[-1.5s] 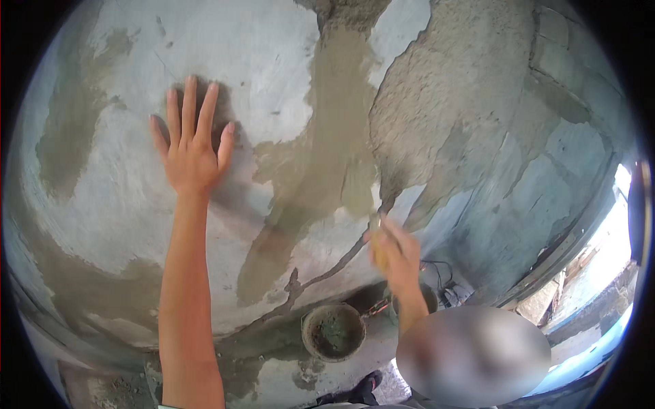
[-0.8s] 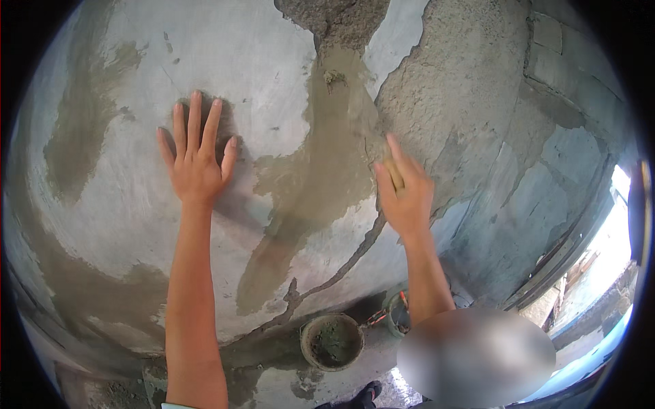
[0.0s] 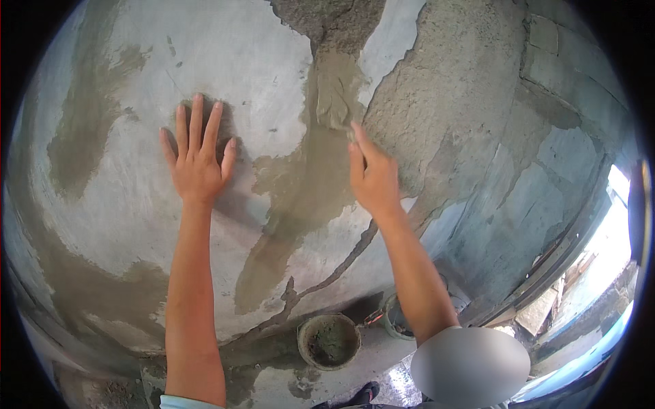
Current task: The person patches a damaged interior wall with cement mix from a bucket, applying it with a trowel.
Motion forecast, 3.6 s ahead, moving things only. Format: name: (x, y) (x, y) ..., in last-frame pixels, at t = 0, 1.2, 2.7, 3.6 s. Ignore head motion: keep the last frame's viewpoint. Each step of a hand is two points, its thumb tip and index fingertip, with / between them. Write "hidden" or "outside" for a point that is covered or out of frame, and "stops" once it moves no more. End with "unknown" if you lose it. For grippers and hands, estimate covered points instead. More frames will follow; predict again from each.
left hand: (228, 138)/(218, 103) (232, 139)/(223, 103) (115, 115)/(82, 112) (133, 155)/(99, 136)
right hand: (351, 149)/(354, 125) (360, 143)/(360, 120) (386, 355)/(384, 345) (379, 360)/(376, 358)

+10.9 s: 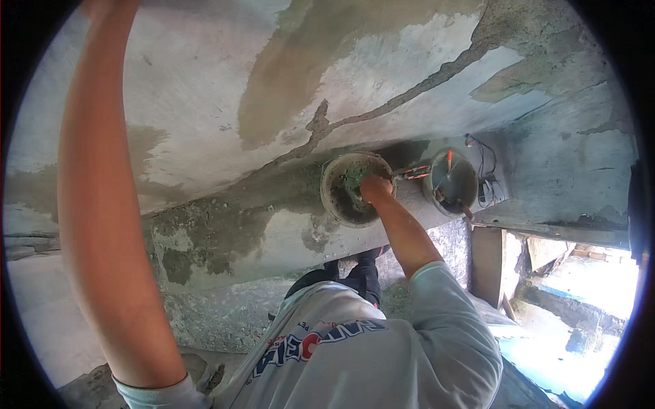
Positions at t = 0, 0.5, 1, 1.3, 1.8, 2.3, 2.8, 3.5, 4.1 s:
pointed trowel with wooden handle: (355, 187) (356, 198) (367, 207) (403, 147) hidden hidden hidden outside outside
right hand: (368, 196)/(367, 191) (370, 203)/(372, 202) (386, 222)/(381, 220) (419, 176)/(404, 159) unknown

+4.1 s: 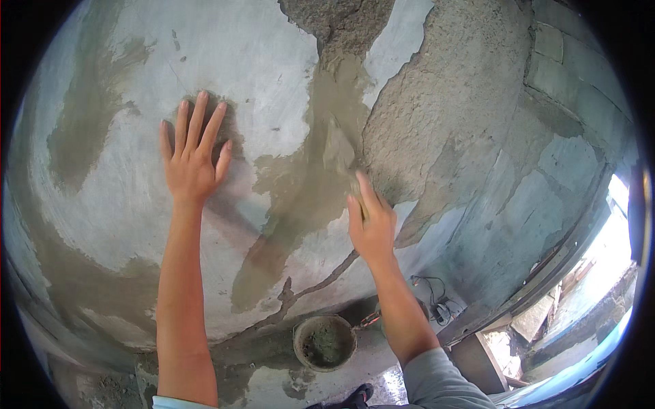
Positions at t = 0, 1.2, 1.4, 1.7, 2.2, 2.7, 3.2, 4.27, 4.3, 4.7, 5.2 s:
pointed trowel with wooden handle: (343, 161) (358, 174) (361, 161) (368, 167) (317, 182) (301, 190) (312, 192) (349, 257) (357, 240) (384, 133) (386, 134)
right hand: (352, 200)/(359, 173) (364, 204)/(369, 183) (364, 199)/(373, 174) (371, 196)/(379, 175) (333, 214)/(337, 191) (324, 223)/(325, 199) (331, 222)/(334, 201) (365, 285)/(363, 281) (374, 266)/(371, 259) (409, 150)/(407, 142) (407, 154)/(404, 147)

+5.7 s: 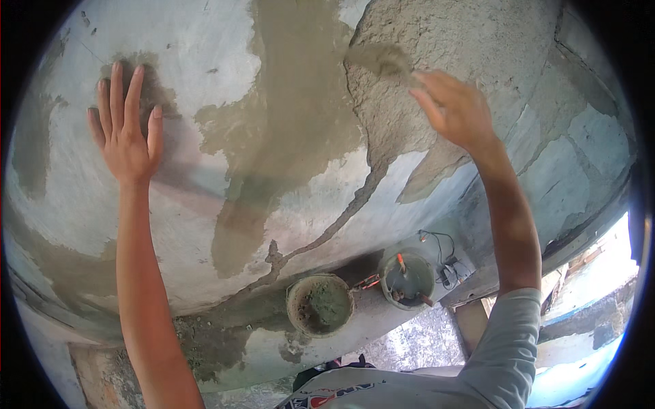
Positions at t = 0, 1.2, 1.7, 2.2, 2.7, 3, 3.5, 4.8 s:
pointed trowel with wooden handle: (387, 63) (389, 51) (373, 97) (379, 123) (391, 117) (385, 144) (368, 48) (348, 147)
right hand: (418, 89)/(422, 74) (415, 81)/(418, 64) (404, 116)/(404, 99) (411, 140)/(407, 123) (414, 146)/(413, 131) (410, 155)/(407, 140) (407, 63)/(405, 60) (378, 169)/(383, 156)

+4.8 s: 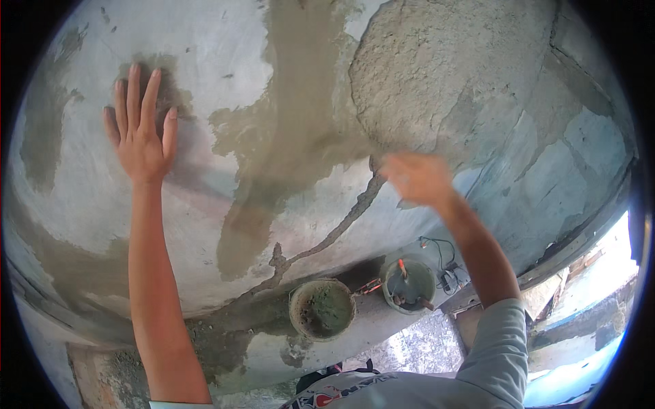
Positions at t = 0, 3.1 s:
pointed trowel with wooden handle: (355, 151) (331, 308)
right hand: (383, 173)/(388, 160) (338, 316)/(341, 313)

